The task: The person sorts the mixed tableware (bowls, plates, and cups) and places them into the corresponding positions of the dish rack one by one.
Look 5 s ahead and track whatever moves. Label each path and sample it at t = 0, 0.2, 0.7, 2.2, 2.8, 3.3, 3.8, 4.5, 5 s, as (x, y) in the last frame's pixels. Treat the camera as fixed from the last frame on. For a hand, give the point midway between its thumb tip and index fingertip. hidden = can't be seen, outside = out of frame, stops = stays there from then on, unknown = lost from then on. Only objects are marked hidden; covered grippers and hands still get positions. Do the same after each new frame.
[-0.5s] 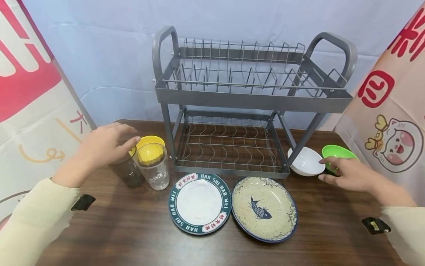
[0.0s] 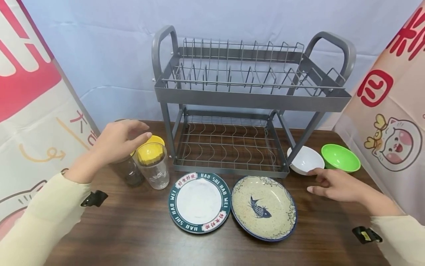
beige plate with blue fish: (264, 208) (264, 208) (264, 208) (263, 208) (264, 208) (264, 208) (264, 208) (265, 219) (270, 209)
left hand: (155, 132) (160, 129) (167, 120) (172, 121) (173, 124) stops
right hand: (311, 182) (306, 185) (295, 191) (286, 199) (289, 198) (291, 196) (292, 197) (297, 207) (303, 201)

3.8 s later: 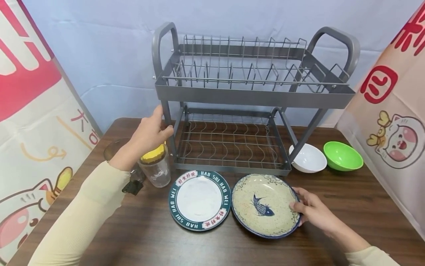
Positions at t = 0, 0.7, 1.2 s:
beige plate with blue fish: (266, 206) (267, 217) (272, 208)
right hand: (294, 195) (299, 205) (305, 200)

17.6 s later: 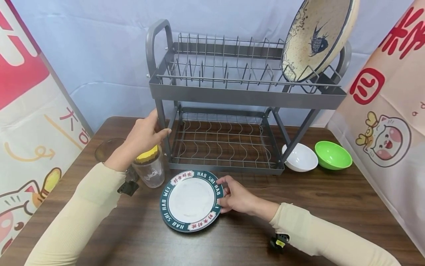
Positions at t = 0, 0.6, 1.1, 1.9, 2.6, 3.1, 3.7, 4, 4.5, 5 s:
white plate with teal lettered rim: (192, 201) (192, 203) (192, 208) (198, 213) (208, 202) (220, 186) (231, 172) (236, 168) (247, 161) (268, 161)
right hand: (222, 193) (223, 190) (223, 198) (229, 198) (241, 183) (253, 171) (268, 161) (275, 158) (288, 154) (312, 148)

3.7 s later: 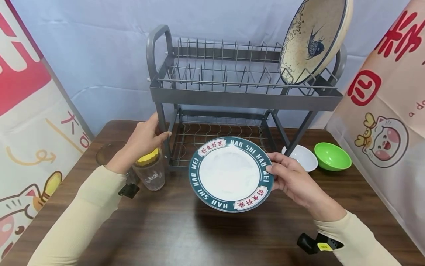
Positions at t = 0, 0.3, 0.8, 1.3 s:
white plate with teal lettered rim: (230, 174) (236, 169) (247, 162) (267, 161)
right hand: (267, 163) (274, 159) (287, 155) (310, 149)

